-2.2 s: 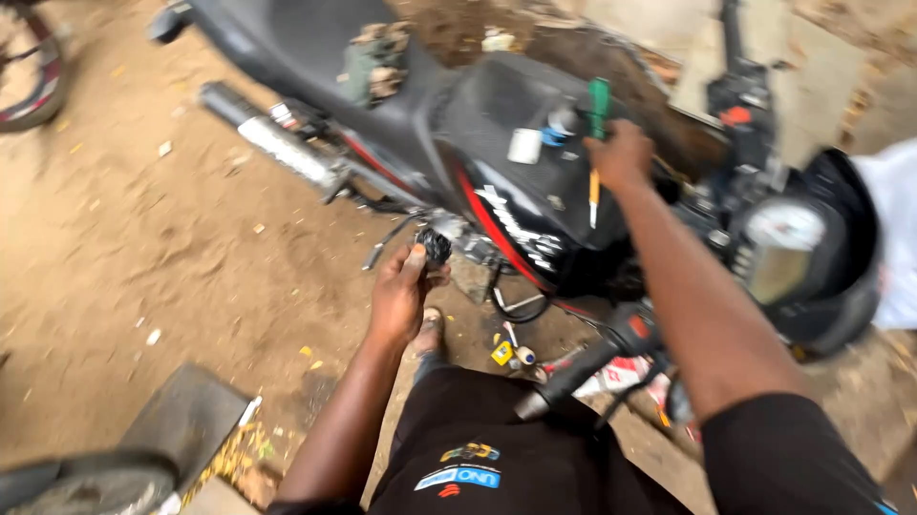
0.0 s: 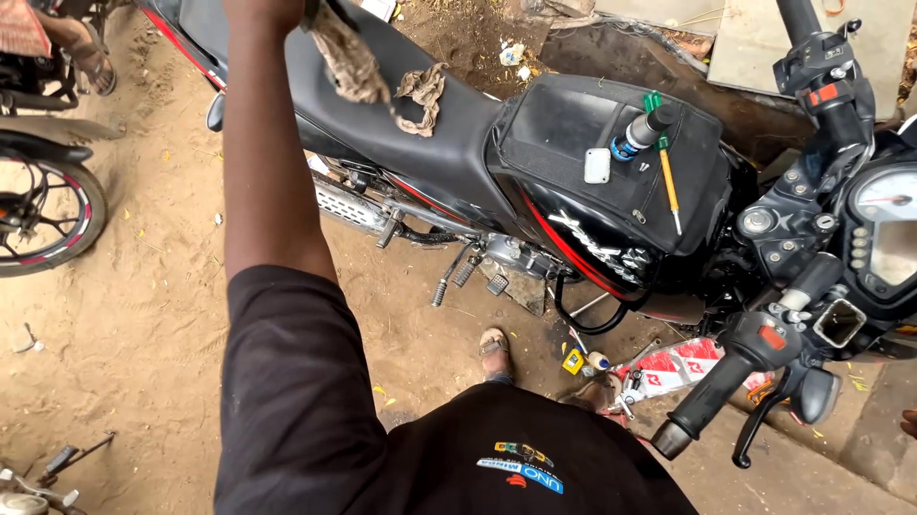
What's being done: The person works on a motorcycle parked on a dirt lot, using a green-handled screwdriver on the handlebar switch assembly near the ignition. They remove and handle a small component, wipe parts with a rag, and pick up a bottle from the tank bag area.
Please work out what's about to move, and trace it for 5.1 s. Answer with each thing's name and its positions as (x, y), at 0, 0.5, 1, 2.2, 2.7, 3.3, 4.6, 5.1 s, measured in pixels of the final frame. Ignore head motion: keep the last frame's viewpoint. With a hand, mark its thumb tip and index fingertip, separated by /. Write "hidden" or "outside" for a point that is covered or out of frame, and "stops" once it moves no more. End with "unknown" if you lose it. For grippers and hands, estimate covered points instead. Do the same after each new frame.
small black rubber diaphragm: hidden hidden hidden hidden hidden (883, 362) (616, 195) (633, 198)
dark green rag: hidden hidden outside (661, 273) (835, 346) outside outside outside
beige rag: hidden hidden (398, 63) (431, 137) stops

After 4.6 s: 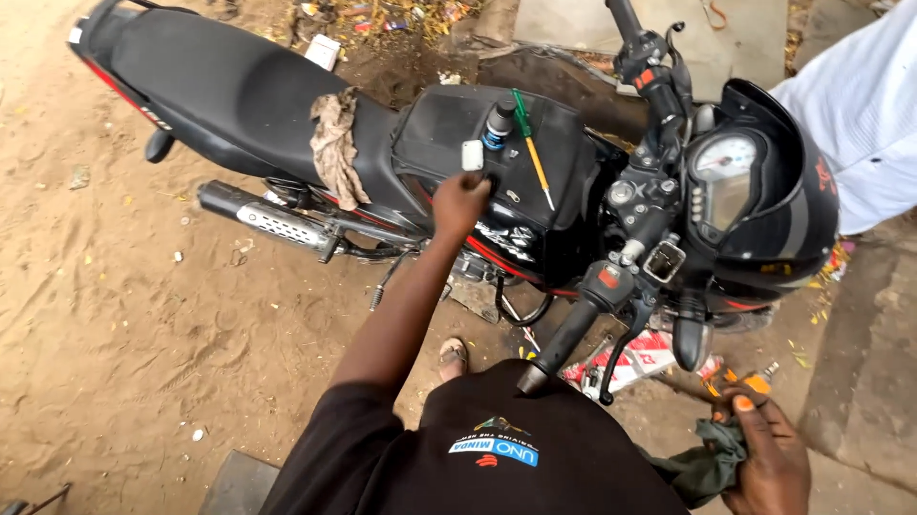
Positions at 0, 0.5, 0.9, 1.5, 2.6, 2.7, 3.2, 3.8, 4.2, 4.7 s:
dark green rag: (702, 465) (718, 460) (558, 300) (381, 378) (586, 335) (576, 333) (552, 323) (536, 305) (527, 293) (516, 282)
small bottle with blue label: (499, 124) (499, 124) (499, 124) (503, 135) (637, 412) (636, 399) (615, 404) (506, 118) (509, 142) (503, 134)
left hand: (485, 182)/(478, 182) (513, 183)/(495, 174) (550, 279)/(543, 229) (363, 334)/(360, 319) (652, 432)/(658, 389) (656, 420)/(652, 377) (612, 425)/(625, 396) (526, 121)/(507, 105) (520, 124)/(499, 107) (547, 247)/(528, 227)
right hand: (743, 400)/(728, 393) (779, 396)/(752, 397) (579, 256)/(587, 224) (506, 131)/(522, 100) (591, 445)/(606, 394) (592, 427)/(612, 378) (579, 438)/(592, 379) (678, 394)/(711, 339) (749, 448)/(782, 424) outside

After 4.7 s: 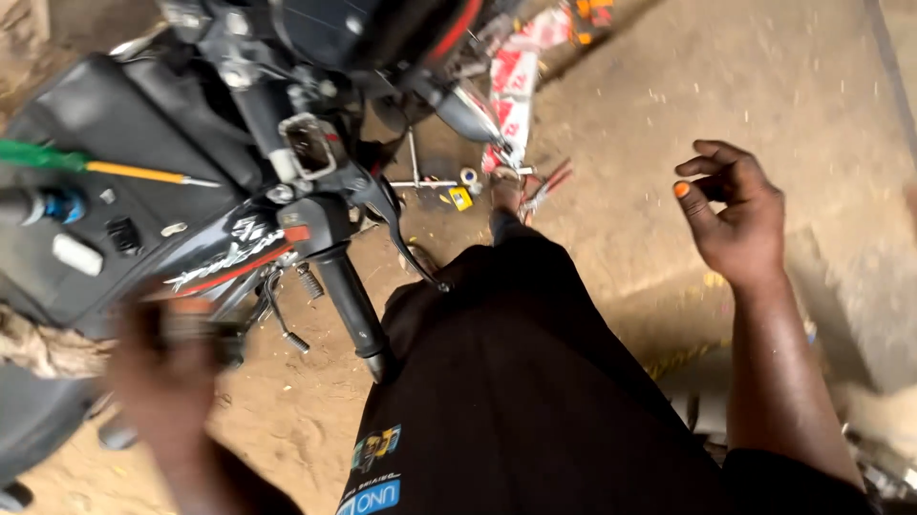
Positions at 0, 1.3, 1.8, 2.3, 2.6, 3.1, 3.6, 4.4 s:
dark green rag: (218, 340) hidden hidden hidden (440, 299) (305, 336) (330, 309) (351, 333)
plastic syringe: hidden hidden (509, 152) (547, 219) (489, 312) (402, 283) (273, 119) (236, 156)
right hand: (675, 188)/(695, 153) (503, 175)/(508, 169) (513, 165)/(519, 164) (572, 219)/(562, 213) (496, 331)/(465, 302) (458, 244)/(450, 248) (268, 109)/(242, 72) (245, 181)/(218, 149)

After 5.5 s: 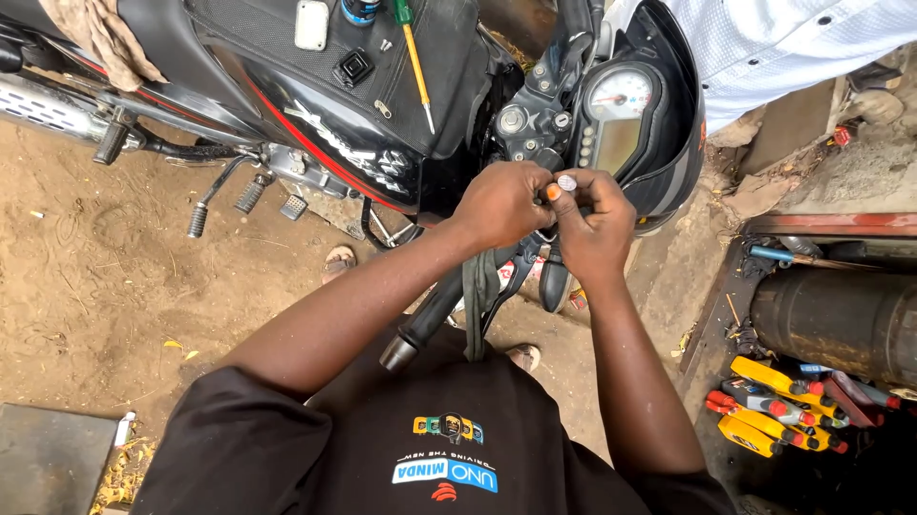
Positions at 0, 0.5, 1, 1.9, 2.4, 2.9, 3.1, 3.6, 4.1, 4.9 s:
dark green rag: (479, 293) (478, 291) (476, 292) (297, 389) (71, 454) (175, 398) (104, 428) (113, 397) (203, 350) hidden
plastic syringe: (563, 186) (570, 173) (575, 178) (281, 342) (140, 396) (40, 419) (31, 426) outside (219, 314) (584, 210)
left hand: (554, 215)/(549, 192) (561, 221)/(545, 201) (559, 226)/(550, 197) (303, 379)/(235, 306) (191, 399)/(121, 359) (57, 414)/(31, 365) (42, 451)/(12, 373) (1, 414)/outside (211, 323)/(206, 288) (476, 320)/(485, 293)
right hand: (554, 186)/(561, 181) (568, 157)/(577, 148) (574, 162)/(585, 140) (327, 362)/(309, 318) (337, 346)/(312, 319) (348, 331)/(326, 308) (348, 328)/(329, 307) (349, 325)/(330, 309) (344, 325)/(322, 277) (607, 206)/(617, 190)

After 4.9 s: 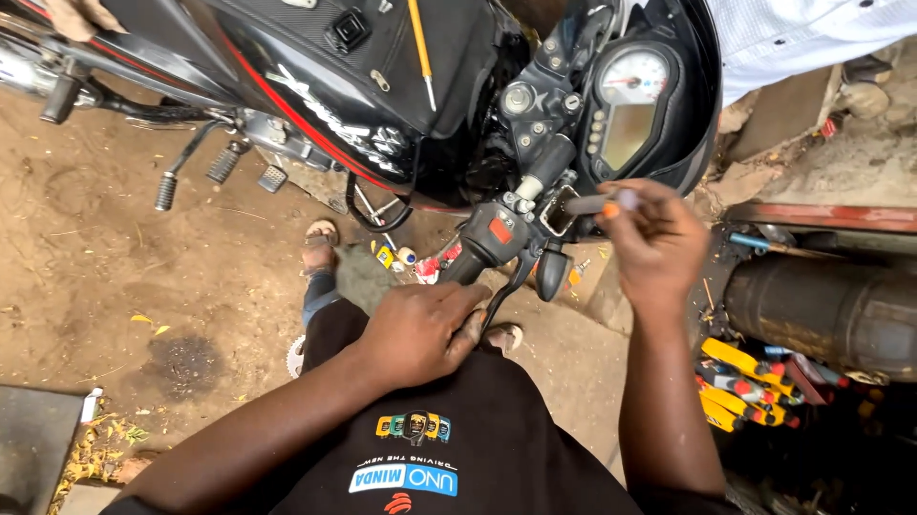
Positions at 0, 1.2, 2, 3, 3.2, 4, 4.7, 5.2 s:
dark green rag: hidden (374, 289) hidden hidden hidden hidden (264, 346) (321, 262)
plastic syringe: (596, 205) (568, 210) (576, 229) (621, 209) (638, 229) (69, 453) (164, 363) (295, 189)
left hand: (478, 322)/(489, 293) (473, 315)/(480, 284) (480, 309)/(477, 280) (470, 306)/(469, 282) (472, 311)/(472, 287) (396, 378)/(393, 358) (202, 322)/(246, 285) (307, 286)/(290, 269)
right hand: (621, 201)/(634, 184) (559, 206)/(558, 195) (550, 202)/(547, 197) (586, 195)/(577, 179) (604, 213)/(597, 203) (235, 373)/(220, 371) (273, 345)/(245, 291) (311, 288)/(302, 255)

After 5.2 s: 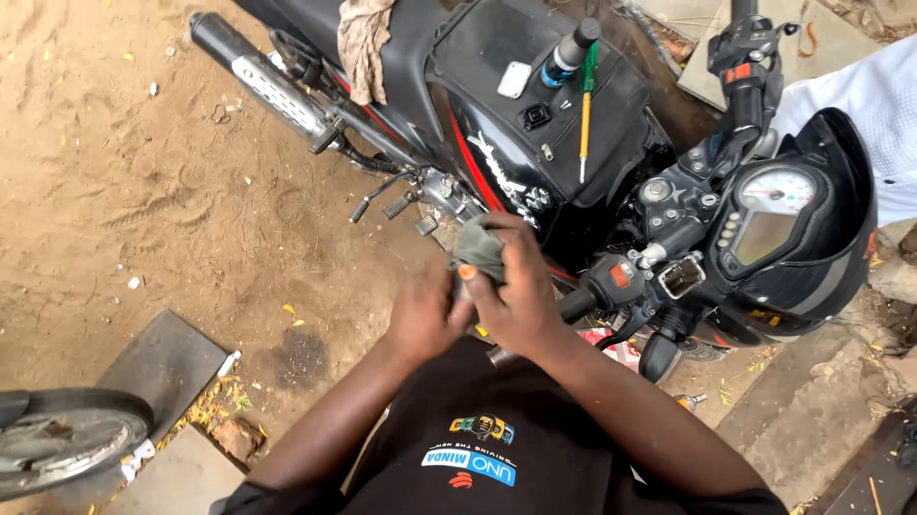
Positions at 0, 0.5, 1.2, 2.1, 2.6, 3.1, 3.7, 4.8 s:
dark green rag: (480, 250) (753, 362) (720, 407) (648, 454) (626, 468) (625, 448) (780, 514) (593, 343)
beige rag: (364, 46) (364, 46) (364, 46) (377, 26) (381, 24) (654, 410) (873, 482) (694, 275)
plastic syringe: (486, 192) (575, 129) (573, 109) (601, 121) stops
left hand: (460, 270)/(452, 258) (572, 154)/(564, 135) (587, 135)/(585, 112) (386, 63)/(353, 46) (353, 49)/(339, 30) (656, 402)/(639, 369) outside/(785, 462) (604, 359)/(614, 328)
right hand: (474, 257)/(477, 232) (905, 398)/(807, 341) (807, 417)/(756, 396) unknown

